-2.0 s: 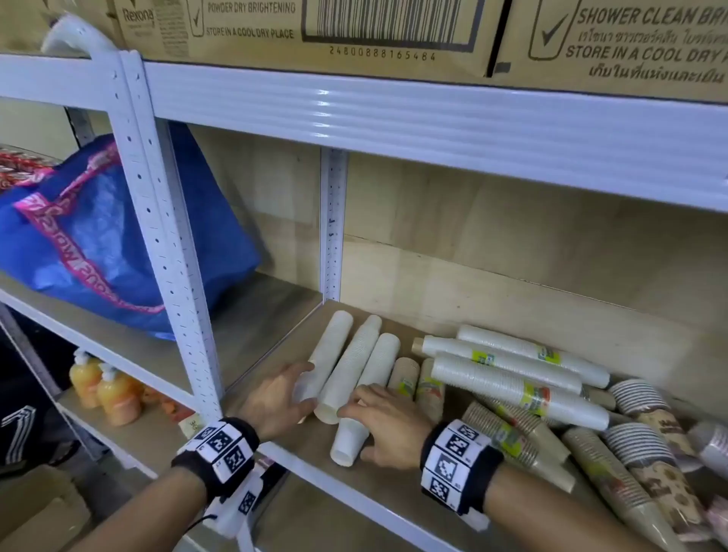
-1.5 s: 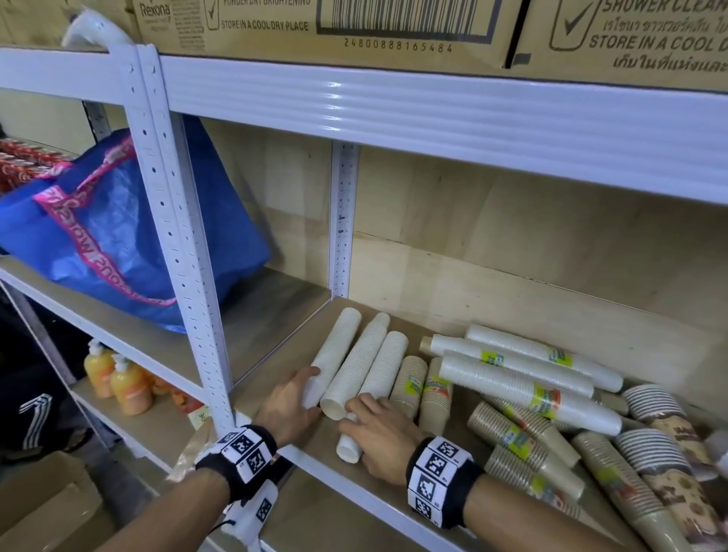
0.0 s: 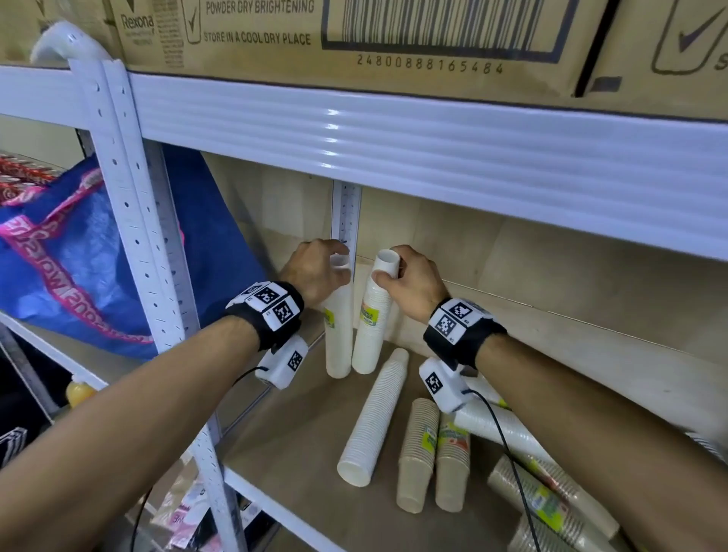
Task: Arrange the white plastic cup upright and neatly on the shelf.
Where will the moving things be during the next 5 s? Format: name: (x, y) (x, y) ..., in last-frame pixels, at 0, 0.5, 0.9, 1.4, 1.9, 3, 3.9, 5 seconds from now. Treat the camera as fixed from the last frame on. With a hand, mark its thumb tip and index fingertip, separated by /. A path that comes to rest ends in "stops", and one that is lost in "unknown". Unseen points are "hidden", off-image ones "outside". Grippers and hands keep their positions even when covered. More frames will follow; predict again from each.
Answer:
white plastic cup stack: (374, 313) (363, 314) (362, 313) (363, 312) (361, 311) (382, 335) stops
white plastic cup stack: (374, 418) (374, 418) (374, 418) (374, 418) (374, 418) (374, 418) (375, 419) (399, 363)
white plastic cup stack: (500, 430) (500, 430) (500, 430) (500, 430) (500, 430) (500, 430) (518, 427) (516, 377)
left hand: (349, 269)/(347, 250) (353, 265)/(350, 255) (348, 262)/(349, 245) (349, 262)/(348, 246) (349, 261)/(348, 247) (410, 286)/(407, 260) (388, 419)/(378, 371) (396, 385)/(386, 349)
right hand: (376, 270)/(384, 255) (366, 276)/(370, 260) (356, 272)/(364, 268) (360, 269)/(368, 252) (361, 267)/(366, 252) (457, 333)/(467, 299) (586, 481)/(585, 435) (565, 365)/(567, 335)

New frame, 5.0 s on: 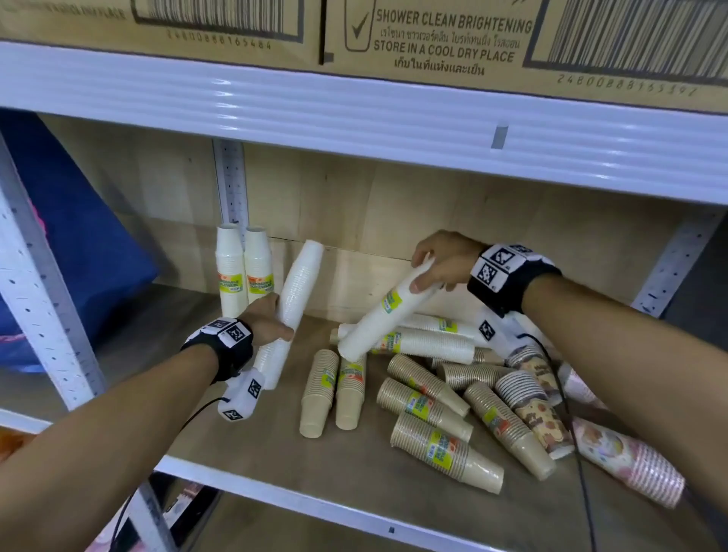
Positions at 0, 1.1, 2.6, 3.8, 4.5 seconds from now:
white plastic cup stack: (289, 315) (224, 304) stops
white plastic cup stack: (387, 311) (256, 302) (250, 305) stops
left hand: (292, 338)/(282, 311) (233, 332)/(220, 293) (229, 245)/(228, 239) (234, 248)/(232, 235) (230, 249)/(234, 234)
right hand: (411, 289)/(413, 268) (253, 269)/(248, 249) (239, 252)/(247, 238) (242, 251)/(250, 238) (233, 247)/(247, 234)

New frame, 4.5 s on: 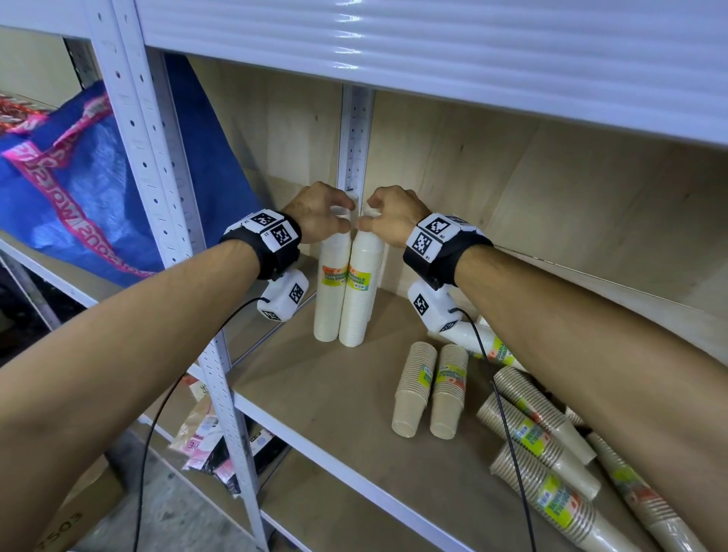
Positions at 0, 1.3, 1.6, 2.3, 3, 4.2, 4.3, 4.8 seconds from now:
white plastic cup stack: (361, 282) (369, 264) (369, 264) (369, 264) (369, 264) (369, 264) hidden hidden
white plastic cup stack: (478, 340) (478, 340) (478, 340) (542, 354) (548, 348) (449, 305) (413, 308) (331, 314)
white plastic cup stack: hidden (555, 337) (555, 337) (562, 337) (568, 336) (524, 298) (489, 298) (385, 311)
left hand: (350, 222)/(354, 205) (476, 223)/(481, 206) (495, 290)/(496, 272) (460, 345)/(470, 328) (470, 331)/(474, 310) (438, 205)/(444, 186) (407, 213)/(415, 195) (332, 240)/(343, 226)
right hand: (355, 221)/(368, 208) (515, 261)/(520, 245) (580, 327)/(585, 308) (605, 370)/(600, 353) (610, 372)/(609, 349) (511, 212)/(504, 183) (480, 214)/(473, 184) (380, 247)/(374, 222)

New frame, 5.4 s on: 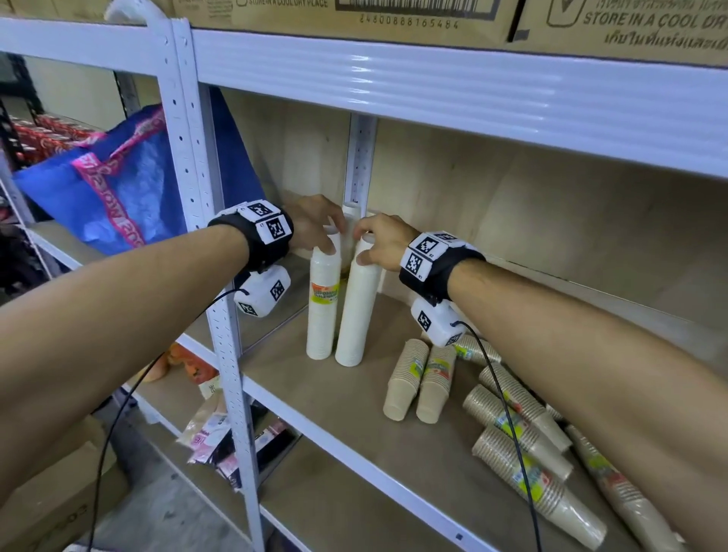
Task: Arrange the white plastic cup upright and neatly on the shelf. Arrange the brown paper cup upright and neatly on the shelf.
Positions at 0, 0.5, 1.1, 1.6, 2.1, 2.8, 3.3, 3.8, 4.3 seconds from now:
white plastic cup stack: (323, 295) (324, 296) (324, 294) (324, 296) (323, 294) (324, 293) (323, 293) (330, 278) (330, 278)
white plastic cup stack: (358, 300) (364, 302) (362, 298) (355, 301) (354, 298) (355, 296) (355, 296) (366, 277) (366, 277)
left hand: (332, 248)/(342, 232) (333, 249)/(343, 233) (334, 248)/(342, 233) (332, 247)/(343, 233) (331, 248)/(342, 233) (332, 248)/(342, 234) (332, 248)/(343, 235) (388, 212)/(388, 193) (438, 319)/(437, 301)
right hand: (358, 258)/(355, 237) (357, 246)/(369, 241) (366, 241)/(375, 232) (354, 251)/(357, 236) (351, 250)/(355, 232) (350, 247)/(358, 233) (351, 250)/(354, 232) (388, 248)/(396, 227) (440, 352)/(438, 316)

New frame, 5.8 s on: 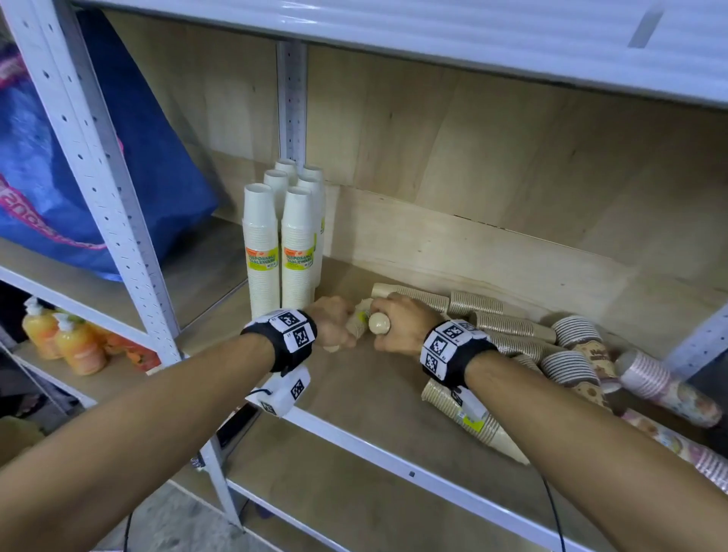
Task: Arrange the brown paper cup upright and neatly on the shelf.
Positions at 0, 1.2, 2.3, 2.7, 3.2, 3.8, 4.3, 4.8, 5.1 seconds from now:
brown paper cup stack: (353, 324) (362, 274) (365, 271) (368, 267) (368, 264) (368, 263) (367, 257) (365, 245) (365, 245)
brown paper cup stack: (380, 322) (385, 268) (391, 257) (394, 254) (392, 250) stops
left hand: (353, 343)/(346, 330) (357, 243)/(361, 243) (362, 232)/(360, 224) (361, 234)/(364, 232) (361, 234)/(363, 226) (362, 233)/(364, 226) (401, 233)/(408, 217) (460, 336)/(467, 324) (462, 376)/(473, 363)
right hand: (377, 341)/(370, 318) (377, 252)/(378, 249) (382, 243)/(375, 237) (381, 239)/(382, 240) (379, 241)/(379, 238) (382, 246)/(377, 234) (425, 261)/(428, 246) (479, 355)/(490, 337) (483, 412)/(502, 397)

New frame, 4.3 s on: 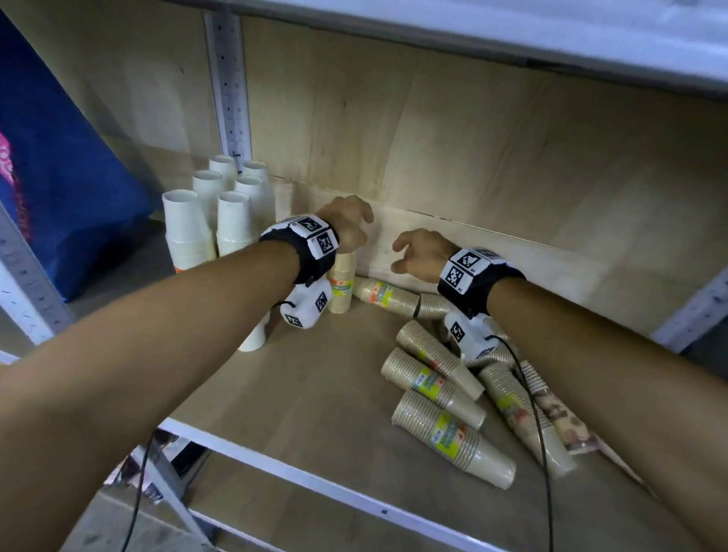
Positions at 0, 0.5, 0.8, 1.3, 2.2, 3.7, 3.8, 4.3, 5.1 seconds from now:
brown paper cup stack: (310, 288) (282, 305) stops
brown paper cup stack: (432, 387) (432, 387) (442, 392) (445, 397) (403, 326) (372, 331) stops
brown paper cup stack: (453, 438) (453, 438) (450, 437) (446, 441) (427, 388) (404, 341) stops
left hand: (363, 237)/(370, 219) (431, 353)/(439, 337) (435, 395)/(446, 379) (428, 402)/(447, 377) (408, 338)/(411, 307) (384, 305)/(394, 287) (385, 306)/(396, 288) (387, 305)/(395, 284) (389, 303)/(389, 285)
right hand: (390, 267)/(393, 250) (453, 374)/(463, 351) (459, 438)/(478, 416) (458, 474)/(473, 443) (450, 384)/(456, 356) (412, 318)/(405, 295) (404, 313)/(407, 291) (404, 309)/(407, 295) (405, 309)/(411, 299)

